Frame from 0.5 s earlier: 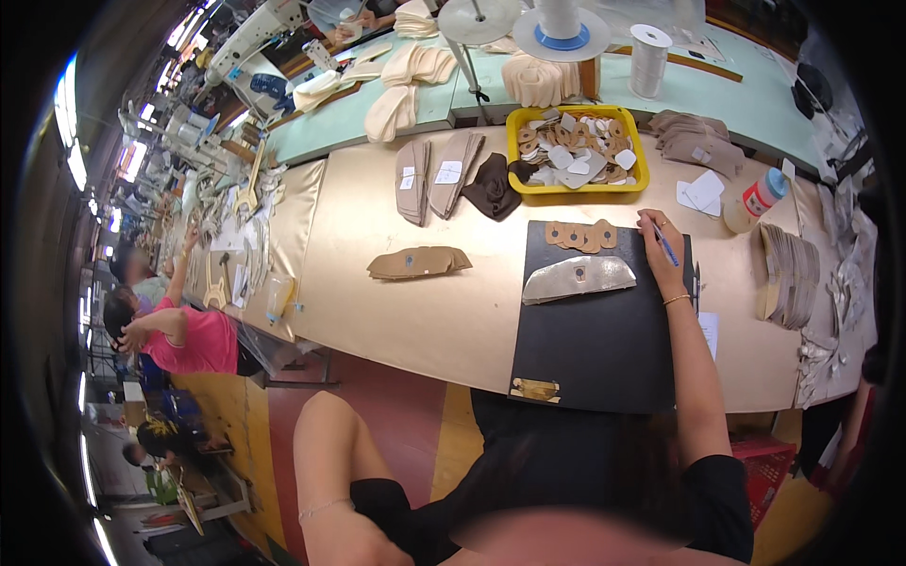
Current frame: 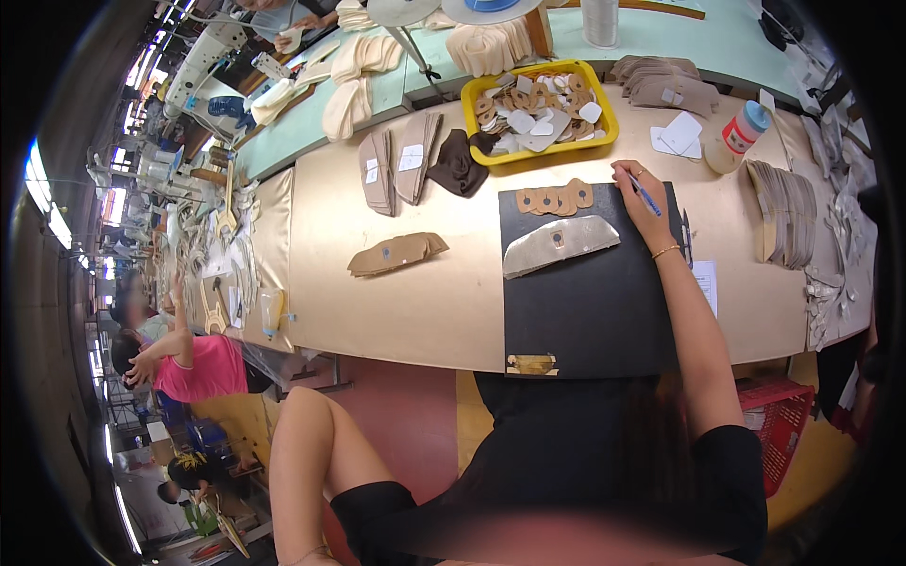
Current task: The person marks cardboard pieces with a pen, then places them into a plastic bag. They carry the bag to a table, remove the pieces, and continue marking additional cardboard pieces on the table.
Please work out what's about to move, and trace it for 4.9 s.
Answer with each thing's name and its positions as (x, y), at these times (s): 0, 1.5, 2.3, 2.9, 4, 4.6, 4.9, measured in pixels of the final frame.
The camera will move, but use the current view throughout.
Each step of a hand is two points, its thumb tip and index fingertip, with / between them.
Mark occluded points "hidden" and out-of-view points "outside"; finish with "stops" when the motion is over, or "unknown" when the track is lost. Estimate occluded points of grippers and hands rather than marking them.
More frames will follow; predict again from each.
blue ballpoint pen: (643, 194) (643, 195) (643, 194) (643, 194) (645, 191) (644, 192) (661, 194)
left hand: outside outside outside outside outside outside (537, 363)/(539, 329)
right hand: (619, 168)/(616, 167) (619, 169)/(616, 167) (619, 169)/(616, 169) (619, 170)/(617, 168) (619, 168)/(616, 167) (618, 167)/(614, 167) (642, 156)/(637, 144)

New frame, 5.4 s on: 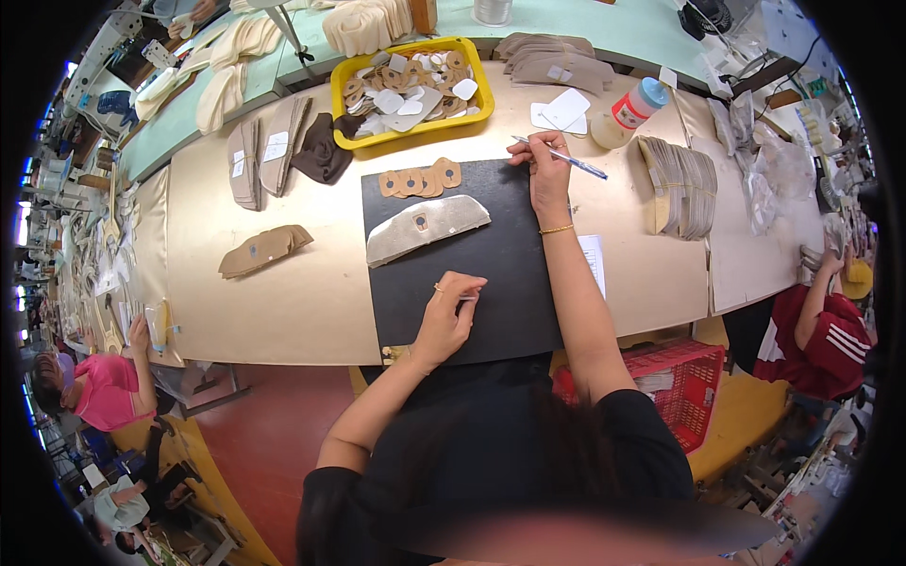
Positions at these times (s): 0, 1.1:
blue ballpoint pen: (565, 157) (492, 290)
left hand: (475, 300)/(481, 286) (409, 282)/(440, 261)
right hand: (532, 138)/(532, 137) (466, 283)/(423, 277)

